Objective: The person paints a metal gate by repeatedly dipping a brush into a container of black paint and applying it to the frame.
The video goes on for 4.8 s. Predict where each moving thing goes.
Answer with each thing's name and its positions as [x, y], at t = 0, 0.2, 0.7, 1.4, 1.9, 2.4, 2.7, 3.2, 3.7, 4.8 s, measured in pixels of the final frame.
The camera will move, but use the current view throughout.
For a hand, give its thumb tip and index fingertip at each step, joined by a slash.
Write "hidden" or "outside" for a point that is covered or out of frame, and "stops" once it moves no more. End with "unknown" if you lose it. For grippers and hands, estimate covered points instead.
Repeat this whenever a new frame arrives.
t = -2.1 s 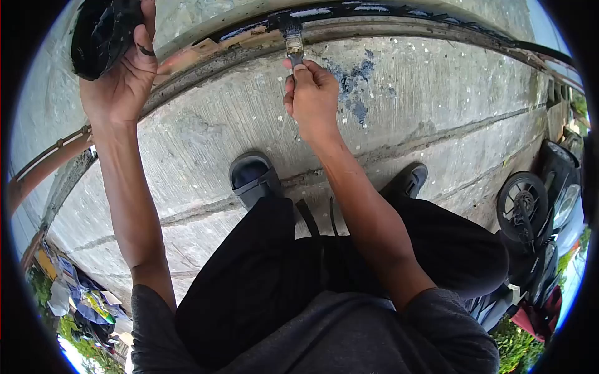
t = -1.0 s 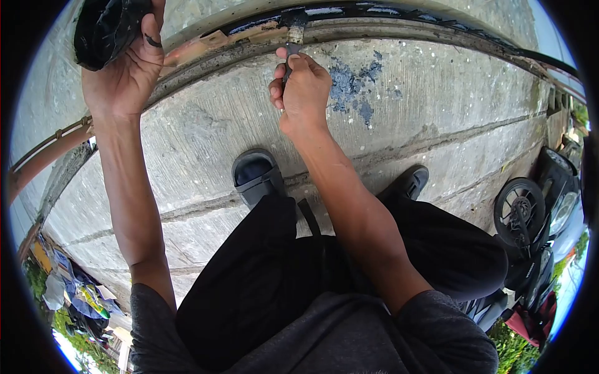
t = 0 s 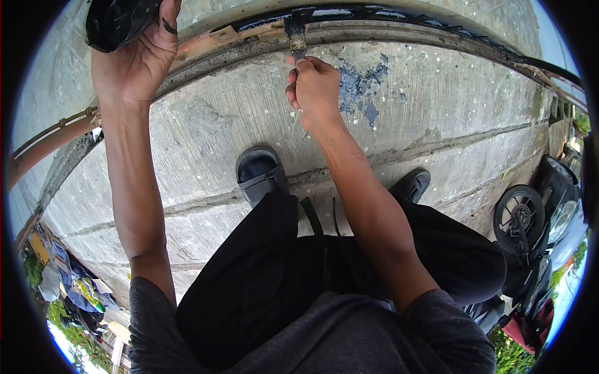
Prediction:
round black paint container: [122, 19] [120, 21] [123, 15] [130, 2] [129, 5] [130, 3] outside [151, 3] [136, 98] [184, 104]
paintbrush with dark handle: [299, 50] [299, 60] [300, 45] [308, 45] [356, 55] [326, 50] [379, 44] [465, 35] outside [312, 47]
left hand: [108, 8]/outside [101, 12]/outside [109, 4]/outside outside [109, 6]/outside outside outside outside [108, 96]/[148, 56] [158, 97]/[198, 71]
right hand: [302, 62]/[288, 63] [301, 66]/[288, 68] [297, 53]/[286, 58] [310, 58]/[305, 61] [355, 61]/[344, 62] [341, 64]/[340, 59] [375, 58]/[377, 56] [472, 54]/[464, 35] outside [318, 65]/[305, 52]

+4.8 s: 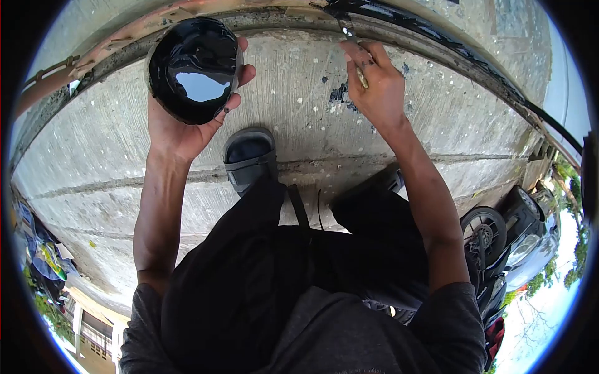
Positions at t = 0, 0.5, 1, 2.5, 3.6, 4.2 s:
round black paint container: [194, 70] [211, 96] [231, 86] [253, 43] [194, 60] [191, 68]
paintbrush with dark handle: [352, 41] [316, 46] [352, 54] outside outside outside
left hand: [161, 54]/[221, 32] [180, 79]/[238, 60] [200, 66]/[251, 54] [215, 23]/[270, 15] [167, 45]/[214, 28] [167, 52]/[212, 36]
right hand: [351, 61]/[343, 44] [324, 72]/[313, 51] [353, 64]/[346, 50] [463, 17]/outside outside outside

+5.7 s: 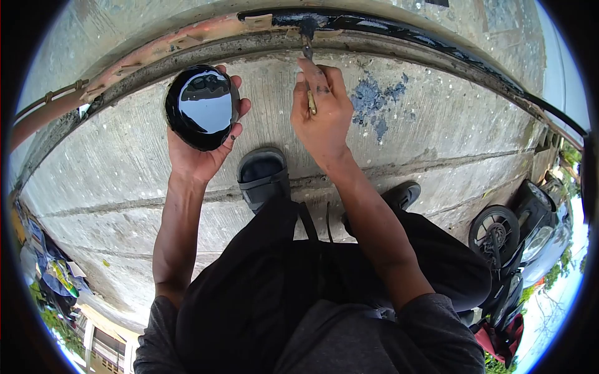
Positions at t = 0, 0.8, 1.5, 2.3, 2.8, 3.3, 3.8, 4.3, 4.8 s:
round black paint container: [202, 108] [199, 108] [199, 107] [189, 116] [198, 111] [205, 106] [211, 105] [206, 105] [204, 108]
paintbrush with dark handle: [308, 60] [319, 41] [351, 87] [339, 68] [352, 73] [325, 59] [294, 73] [307, 66] [264, 77]
left hand: [174, 91]/[222, 70] [173, 90]/[218, 69] [173, 93]/[218, 68] [164, 105]/[211, 73] [172, 97]/[218, 68] [183, 90]/[227, 64] [191, 87]/[234, 62] [182, 88]/[229, 63] [177, 91]/[227, 64]
right hand: [305, 80]/[302, 63] [317, 47]/[315, 34] [353, 117]/[345, 96] [339, 86]/[336, 74] [350, 92]/[346, 80] [333, 81]/[327, 68] [305, 90]/[297, 77] [305, 91]/[307, 75] [281, 105]/[279, 77]

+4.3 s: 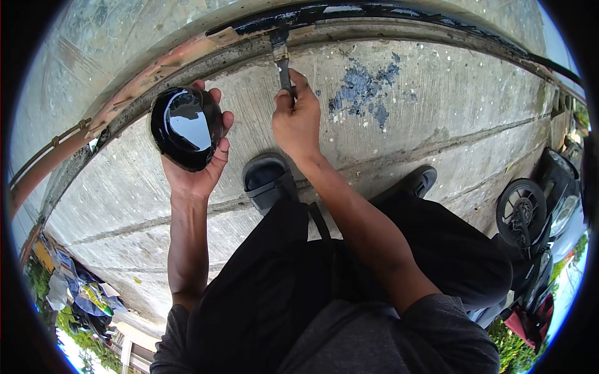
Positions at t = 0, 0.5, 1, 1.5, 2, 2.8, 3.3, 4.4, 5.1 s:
round black paint container: [186, 128] [184, 132] [184, 131] [187, 125] [184, 129] [183, 126] [195, 125] [218, 119] [240, 124]
paintbrush with dark handle: [284, 67] [242, 88] [290, 59] [300, 79] [290, 52] [339, 49] [336, 54] [400, 74] [460, 103]
left hand: [161, 118]/[199, 84] [156, 122]/[197, 86] [159, 120]/[197, 85] [153, 113]/[199, 79] [152, 118]/[194, 86] [152, 114]/[197, 83] [172, 112]/[211, 80] [199, 101]/[239, 70] outside
right hand: [286, 93]/[285, 76] [264, 111]/[256, 85] [295, 87]/[299, 59] [310, 101]/[304, 92] [291, 64]/[279, 72] [337, 65]/[324, 68] [349, 67]/[345, 69] [413, 88]/[404, 89] [476, 97]/[470, 106]

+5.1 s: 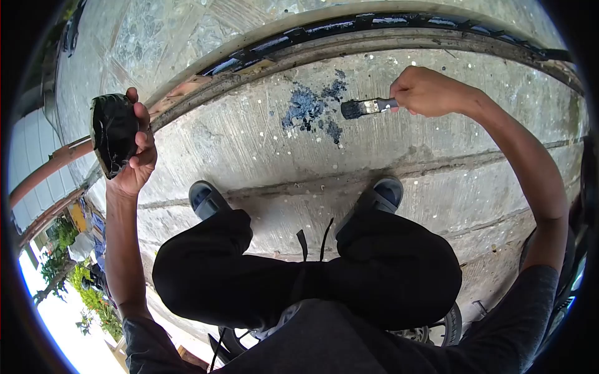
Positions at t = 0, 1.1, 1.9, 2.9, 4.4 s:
round black paint container: [114, 135] [136, 123] [152, 124] [174, 155] [177, 158]
paintbrush with dark handle: [384, 105] [114, 128] [147, 132] [169, 76] [176, 49]
left hand: [104, 122]/[135, 88] [126, 113]/[134, 110] [138, 119]/[156, 115] [163, 135]/[180, 137] [170, 134]/[185, 139]
right hand: [403, 94]/[405, 108] [109, 133]/[110, 124] [149, 139]/[151, 128] [165, 73]/[174, 68] [171, 48]/[182, 41]

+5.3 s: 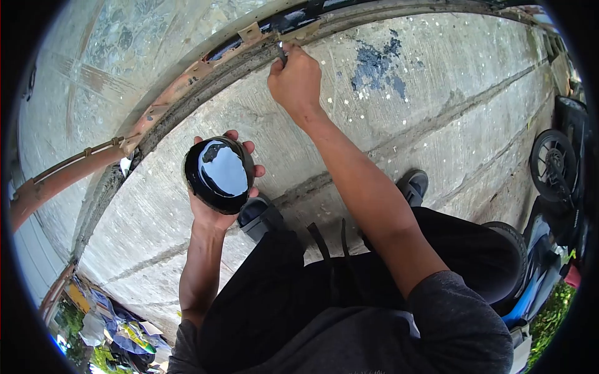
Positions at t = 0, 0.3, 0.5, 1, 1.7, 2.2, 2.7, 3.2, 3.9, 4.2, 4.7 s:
paintbrush with dark handle: [281, 51] [332, 40] [304, 43] [290, 55] [313, 46] [280, 65] [297, 47] [294, 59] [294, 58] [302, 50] [335, 41]
right hand: [281, 60]/[286, 48] [324, 48]/[326, 46] [302, 55]/[303, 53] [293, 62]/[293, 61] [309, 58]/[313, 52] [285, 77]/[289, 66] [300, 62]/[301, 50] [291, 71]/[293, 60] [296, 70]/[298, 61] [305, 60]/[311, 50] [335, 51]/[339, 45]

